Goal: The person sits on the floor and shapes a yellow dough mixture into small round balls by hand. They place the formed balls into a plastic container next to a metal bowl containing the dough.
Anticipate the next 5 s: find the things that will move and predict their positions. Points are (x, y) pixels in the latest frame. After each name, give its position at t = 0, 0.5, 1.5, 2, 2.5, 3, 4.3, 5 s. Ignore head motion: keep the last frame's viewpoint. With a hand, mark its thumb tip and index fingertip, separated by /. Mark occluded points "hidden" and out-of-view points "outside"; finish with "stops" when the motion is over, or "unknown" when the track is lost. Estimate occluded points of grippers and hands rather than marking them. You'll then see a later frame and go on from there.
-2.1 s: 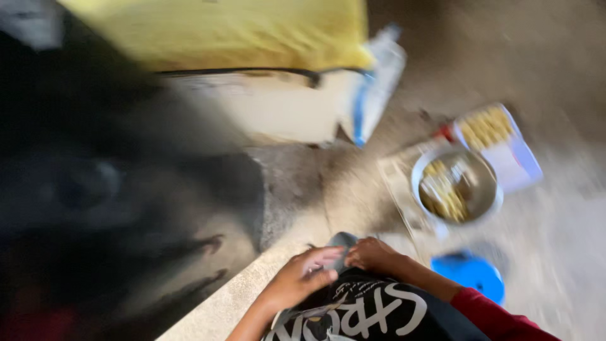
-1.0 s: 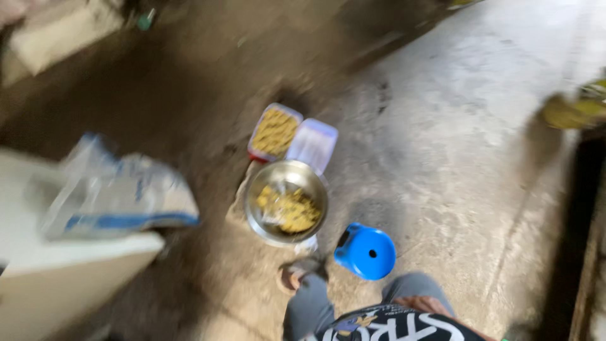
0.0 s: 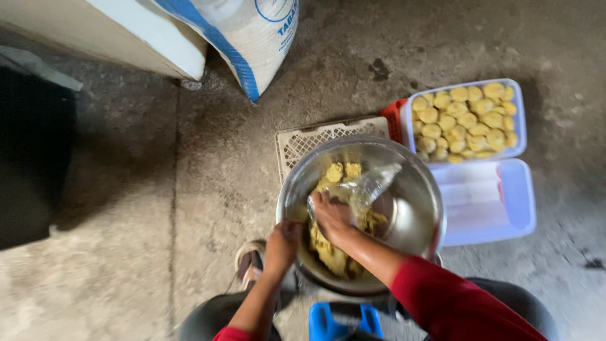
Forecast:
left hand: (308, 204)/(309, 203) (180, 336)/(178, 332) (357, 299)/(371, 290) (307, 230)/(342, 216) (377, 226)/(393, 202) (310, 183)/(325, 158) (354, 197)/(352, 180) (356, 221)/(359, 213)
right hand: (322, 205)/(319, 194) (359, 221)/(349, 210) outside (318, 268)/(324, 255) (305, 306)/(304, 299) (341, 260)/(369, 217) (338, 228)/(337, 202) (374, 227)/(367, 213)

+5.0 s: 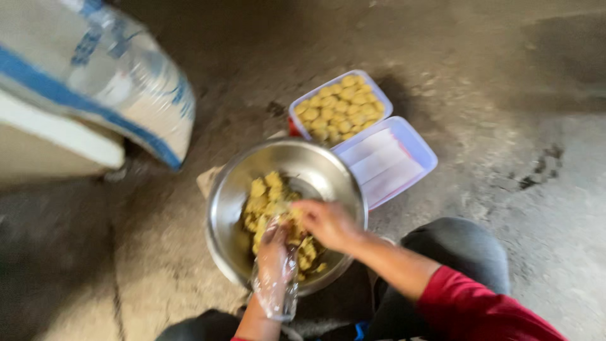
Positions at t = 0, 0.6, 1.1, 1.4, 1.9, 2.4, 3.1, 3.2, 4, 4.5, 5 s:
yellow dough ball: (297, 214) (324, 189) (304, 204) (297, 213) (312, 194) (328, 196) (328, 200) (316, 194) hidden hidden hidden
left hand: (285, 213)/(288, 208) (289, 219)/(272, 189) (289, 210)/(277, 193) (287, 209)/(287, 205) (287, 207)/(286, 206) (273, 208)/(264, 186) (239, 199)/(272, 173) (237, 205)/(270, 180) (261, 207)/(291, 187) (251, 224)/(275, 193) (282, 217)/(300, 195)
right hand: (300, 209)/(289, 201) (302, 184)/(293, 183) (281, 196)/(284, 200) (286, 219)/(273, 205) (292, 170)/(282, 182) (325, 140)/(324, 182) (321, 141)/(330, 186) (301, 145)/(309, 188) (261, 242)/(246, 200) (273, 276)/(236, 248) (274, 239)/(242, 219)

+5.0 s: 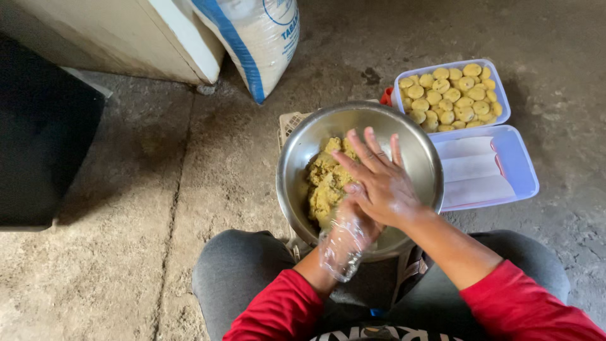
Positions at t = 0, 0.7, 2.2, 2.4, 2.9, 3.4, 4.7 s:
yellow dough ball: hidden (351, 198) (416, 156) (413, 155) (416, 155) (416, 155) hidden
red plastic crate: (386, 97) (386, 97) (386, 97) (386, 97) (386, 97) (425, 208) (437, 222)
left hand: (355, 180)/(377, 167) (322, 160)/(362, 142) (284, 172)/(259, 161) (316, 166)/(306, 147) (309, 176)/(321, 164) (318, 165)/(337, 154) (319, 155)/(328, 142)
right hand: (340, 198)/(319, 167) (351, 201)/(347, 177) (408, 148)/(414, 145) (407, 146)/(411, 139) (436, 159)/(443, 158) (420, 197)/(415, 202) (405, 174)/(403, 169)

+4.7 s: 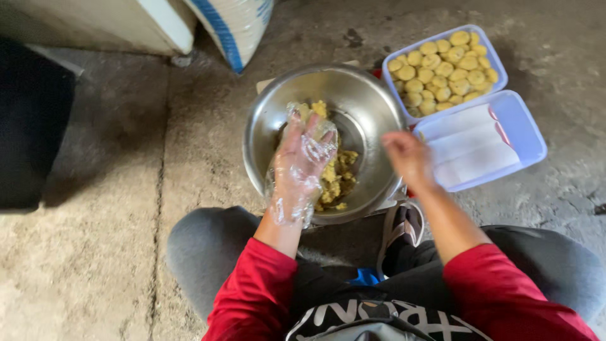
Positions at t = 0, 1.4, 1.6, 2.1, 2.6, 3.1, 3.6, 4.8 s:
yellow dough ball: hidden (338, 145) (342, 138) (386, 120) (395, 130) (374, 125) (389, 133) (370, 149)
left hand: (293, 119)/(304, 106) (336, 131)/(339, 122) (338, 129)/(340, 124) (333, 146)/(336, 133) (320, 134)/(324, 118) (339, 152)/(332, 131) (323, 149)/(335, 129) (317, 125)/(357, 125)
right hand: (384, 136)/(382, 131) (332, 153)/(328, 120) (339, 144)/(335, 122) (366, 105)/(354, 108) (407, 75)/(390, 114) (377, 96)/(365, 100) (393, 77)/(381, 110) (368, 118)/(358, 143)

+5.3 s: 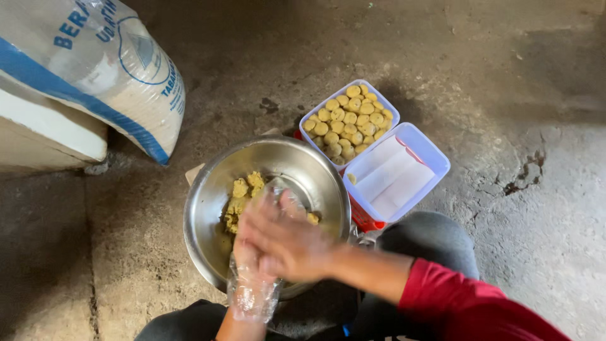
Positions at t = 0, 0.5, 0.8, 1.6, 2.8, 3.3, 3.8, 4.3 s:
yellow dough ball: hidden hidden hidden hidden hidden hidden (311, 218) (296, 219)
left hand: (244, 227)/(267, 199) (250, 243)/(289, 200) (257, 237)/(285, 196) (282, 250)/(269, 200) (245, 217)/(263, 204) (256, 214)/(255, 198) (263, 212)/(264, 203) (283, 214)/(283, 213)
right hand: (257, 252)/(245, 211) (248, 267)/(228, 226) (252, 259)/(228, 224) (274, 280)/(246, 239) (350, 163)/(361, 155) (308, 205)/(299, 184) (303, 220)/(303, 216) (285, 229)/(276, 210)

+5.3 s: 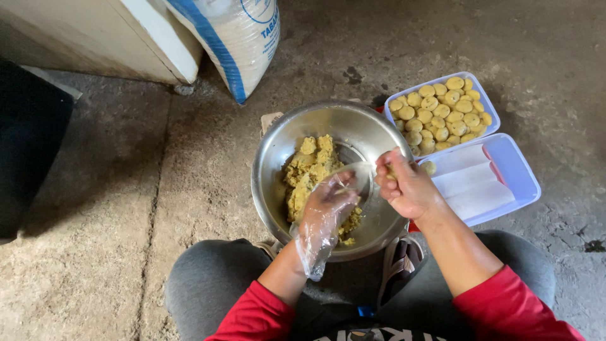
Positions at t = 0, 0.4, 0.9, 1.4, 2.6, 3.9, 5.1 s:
yellow dough ball: (391, 173) (358, 180) (375, 170) (403, 180) hidden hidden (327, 216)
left hand: (353, 196)/(350, 177) (350, 183)/(347, 177) (344, 182)/(343, 176) (344, 186)/(342, 164) (334, 180)/(357, 173) (304, 198)/(323, 167) (304, 168)/(327, 155)
right hand: (391, 139)/(374, 155) (357, 159)/(341, 167) (358, 171)/(352, 160) (415, 126)/(401, 163) (357, 157)/(350, 168) (319, 209)/(300, 185) (334, 219)/(329, 199)

